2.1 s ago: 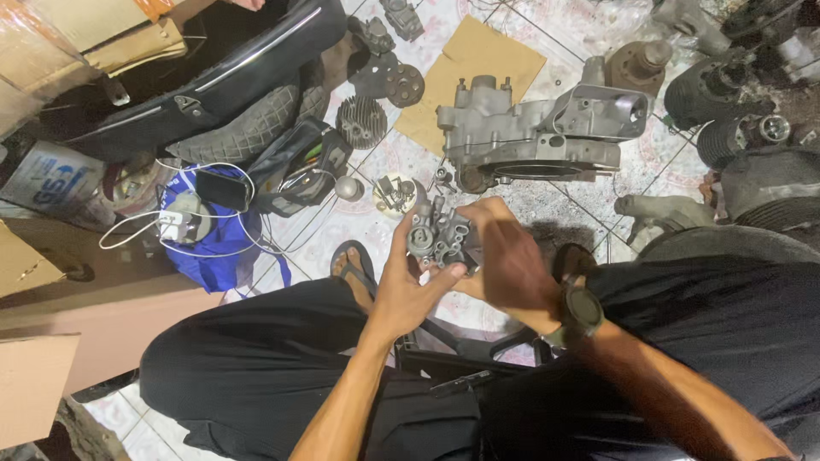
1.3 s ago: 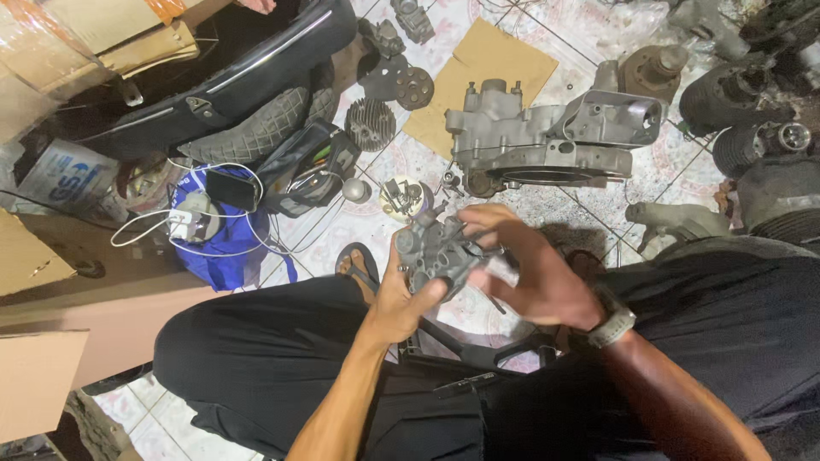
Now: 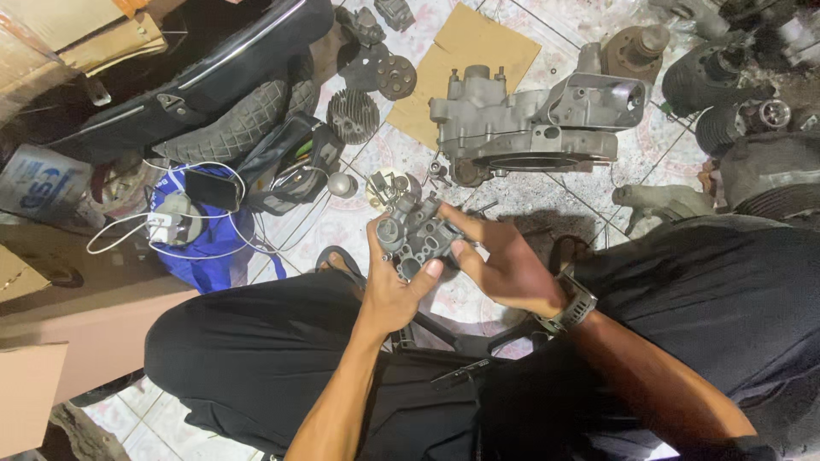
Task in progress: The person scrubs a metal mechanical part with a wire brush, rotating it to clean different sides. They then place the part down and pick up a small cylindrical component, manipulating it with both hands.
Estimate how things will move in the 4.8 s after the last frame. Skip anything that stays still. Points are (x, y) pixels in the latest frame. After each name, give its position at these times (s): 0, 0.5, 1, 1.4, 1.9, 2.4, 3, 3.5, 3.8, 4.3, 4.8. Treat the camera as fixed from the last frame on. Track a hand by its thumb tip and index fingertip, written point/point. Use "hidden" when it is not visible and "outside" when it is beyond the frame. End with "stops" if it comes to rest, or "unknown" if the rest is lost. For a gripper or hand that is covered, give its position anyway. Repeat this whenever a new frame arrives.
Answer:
gray metal carburetor body: (416, 238) (425, 240) (431, 242) (432, 240) (395, 232) (323, 206) (368, 213) (382, 218) (388, 220) (412, 240) (412, 234)
dark-handled wire brush: (464, 285) (464, 285) (464, 285) (464, 285) (464, 285) (464, 285) (439, 234) (398, 238) (317, 219) (506, 179) (507, 178)
small flat metal piece: hidden hidden (475, 212) (473, 200) (528, 133) hidden hidden hidden hidden hidden hidden
left hand: (451, 263)/(416, 219) (453, 269)/(413, 217) (458, 271)/(414, 213) (451, 272)/(407, 217) (418, 246)/(372, 203) (358, 218)/(304, 197) (397, 227)/(342, 191) (408, 238)/(356, 191) (417, 241)/(369, 185) (434, 266)/(396, 199) (435, 261)/(394, 199)
right hand: (464, 252)/(441, 211) (481, 212)/(458, 174) (494, 200)/(465, 186) (488, 208)/(467, 174) (556, 136)/(527, 125) (507, 219)/(508, 215) (471, 269)/(473, 277) (464, 280)/(469, 275) (507, 221)/(512, 203) (536, 187)/(545, 170) (532, 191)/(530, 169)

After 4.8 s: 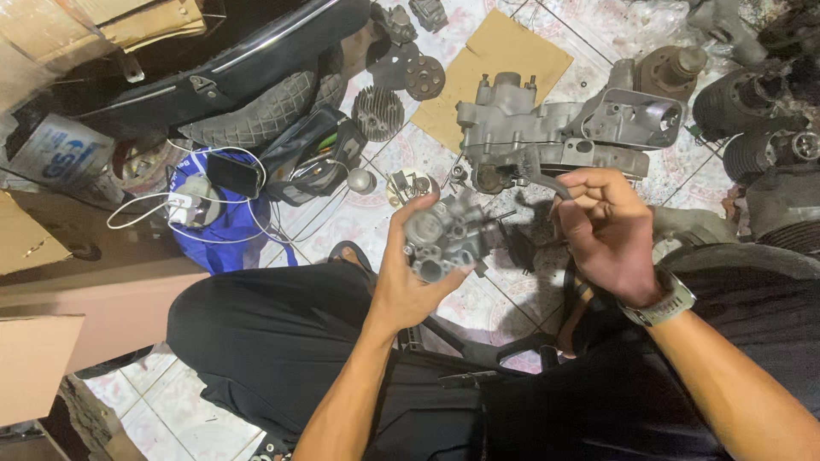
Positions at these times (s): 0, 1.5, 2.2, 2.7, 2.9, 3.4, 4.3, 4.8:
gray metal carburetor body: (443, 236) (450, 239) (451, 230) (457, 230) stops
dark-handled wire brush: (556, 187) (522, 223) (497, 212) (514, 217) (524, 202) (523, 212) (563, 189) (564, 190)
left hand: (464, 264)/(428, 198) (422, 211)/(471, 220) (420, 208)/(460, 203) (424, 207)/(463, 207) (426, 203)/(471, 205) (429, 207)/(473, 209) (429, 201)/(475, 207) (429, 201)/(482, 209)
right hand: (566, 202)/(567, 180) (540, 235)/(532, 218) (501, 242)/(506, 256) (518, 223)/(519, 238) (522, 225)/(525, 237) (537, 228)/(527, 247) (548, 222)/(549, 228) (548, 223)/(542, 228)

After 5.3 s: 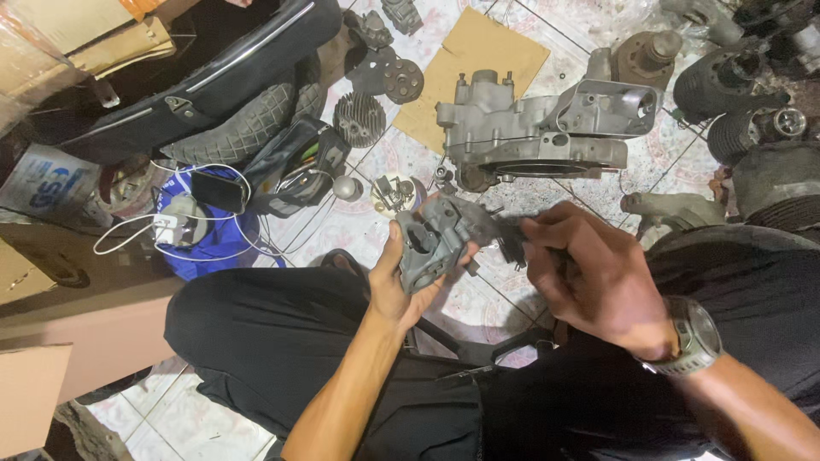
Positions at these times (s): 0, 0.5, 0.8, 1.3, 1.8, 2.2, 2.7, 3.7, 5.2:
gray metal carburetor body: (436, 241) (432, 240) (437, 240) (450, 249) (454, 250) (455, 252) (451, 259) (427, 235) (401, 227)
dark-handled wire brush: (510, 229) (509, 231) (483, 249) (481, 231) (490, 225) (495, 220) (517, 206) (485, 274) (448, 255)
left hand: (395, 228)/(438, 201) (389, 226)/(436, 198) (396, 220)/(441, 200) (425, 218)/(483, 229) (425, 221)/(479, 230) (428, 223)/(486, 238) (427, 225)/(487, 249) (389, 222)/(439, 192) (355, 219)/(381, 181)
right hand: (533, 247)/(531, 234) (533, 254)/(531, 236) (510, 259)/(507, 256) (506, 228)/(497, 244) (515, 223)/(503, 235) (507, 219)/(507, 240) (543, 221)/(542, 206) (507, 303)/(515, 299) (456, 270)/(466, 282)

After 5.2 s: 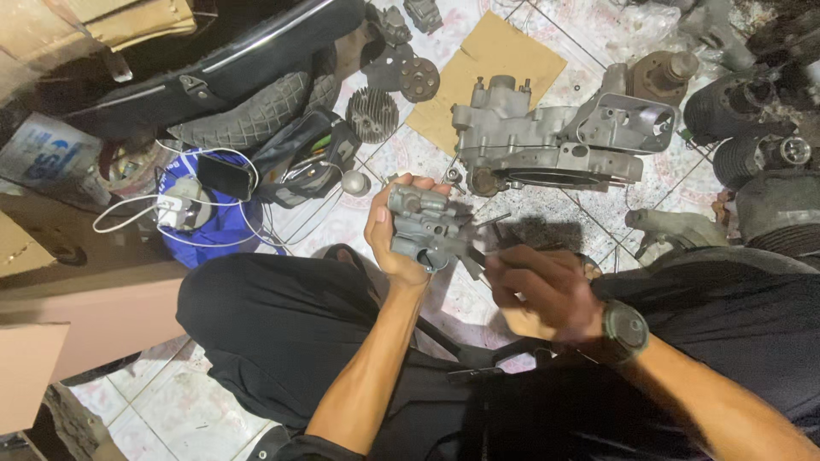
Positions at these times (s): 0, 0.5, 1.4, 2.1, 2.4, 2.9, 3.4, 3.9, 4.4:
gray metal carburetor body: (427, 225) (423, 224) (424, 218) (423, 217) (424, 216) (417, 220) (434, 233) (444, 238) (474, 234)
dark-handled wire brush: (479, 257) (474, 257) (477, 236) (484, 243) (477, 253) (493, 257) (538, 229) (546, 248) (507, 255)
left hand: (381, 214)/(409, 178) (382, 207)/(414, 176) (387, 203)/(416, 174) (385, 201)/(416, 174) (386, 200)/(416, 174) (377, 199)/(410, 172) (378, 208)/(428, 179) (384, 213)/(439, 187) (423, 191)/(479, 198)
right hand: (486, 273)/(495, 286) (484, 266)/(490, 281) (491, 254)/(498, 265) (495, 258)/(500, 266) (485, 264)/(483, 277) (505, 269)/(505, 272) (554, 244)/(555, 242) (564, 260)/(566, 249) (538, 262)/(525, 278)

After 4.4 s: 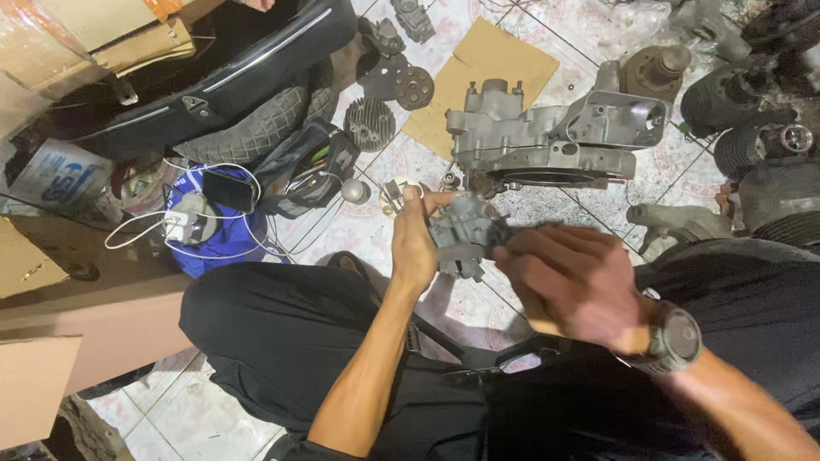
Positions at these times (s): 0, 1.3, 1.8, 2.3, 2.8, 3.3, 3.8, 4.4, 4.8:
gray metal carburetor body: (461, 234) (479, 244) (477, 251) (475, 249) (467, 253) (465, 256) (470, 246) (463, 246) (462, 243)
dark-handled wire brush: (486, 252) (511, 228) (508, 232) (498, 244) (491, 222) (487, 231) (534, 195) (554, 186) (518, 207)
left hand: (408, 195)/(465, 199) (434, 193)/(488, 209) (434, 193)/(484, 211) (436, 190)/(485, 210) (429, 199)/(468, 236) (431, 195)/(477, 212) (424, 194)/(475, 206) (404, 202)/(463, 201) (424, 255)/(462, 200)
right hand: (516, 257)/(504, 273) (542, 242)/(536, 254) (530, 242)/(520, 263) (529, 256)/(525, 270) (494, 258)/(474, 257) (500, 256)/(473, 261) (516, 228)/(528, 218) (530, 250)/(530, 198) (496, 269)/(502, 218)

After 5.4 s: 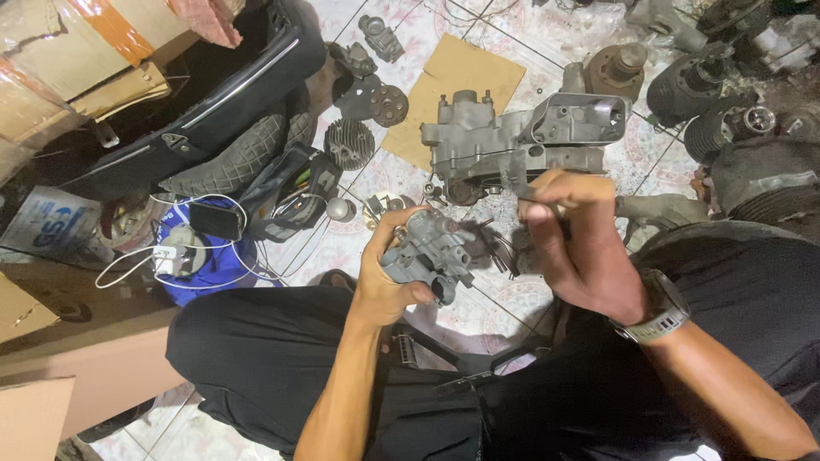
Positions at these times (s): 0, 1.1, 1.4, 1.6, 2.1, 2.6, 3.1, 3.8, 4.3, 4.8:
gray metal carburetor body: (429, 254) (427, 256) (421, 253) (421, 252) (424, 250) (426, 252) (429, 255) (428, 269) (429, 271) (424, 264)
dark-handled wire brush: (528, 193) (500, 228) (487, 224) (473, 233) (481, 230) (509, 221) (498, 225) (484, 246) (474, 252) (468, 260)
left hand: (422, 298)/(422, 213) (421, 304)/(413, 208) (426, 293)/(410, 207) (426, 291)/(406, 206) (431, 280)/(404, 212) (446, 285)/(409, 213) (458, 304)/(405, 219) (472, 308)/(422, 228) (473, 302)/(430, 236) (462, 291)/(420, 227)
right hand: (539, 217)/(546, 198) (513, 240)/(505, 228) (515, 236)/(504, 244) (498, 246)/(497, 257) (503, 252)/(495, 250) (526, 242)/(517, 237) (515, 231)/(506, 220) (506, 252)/(496, 236) (499, 254)/(487, 240) (486, 264)/(475, 253)

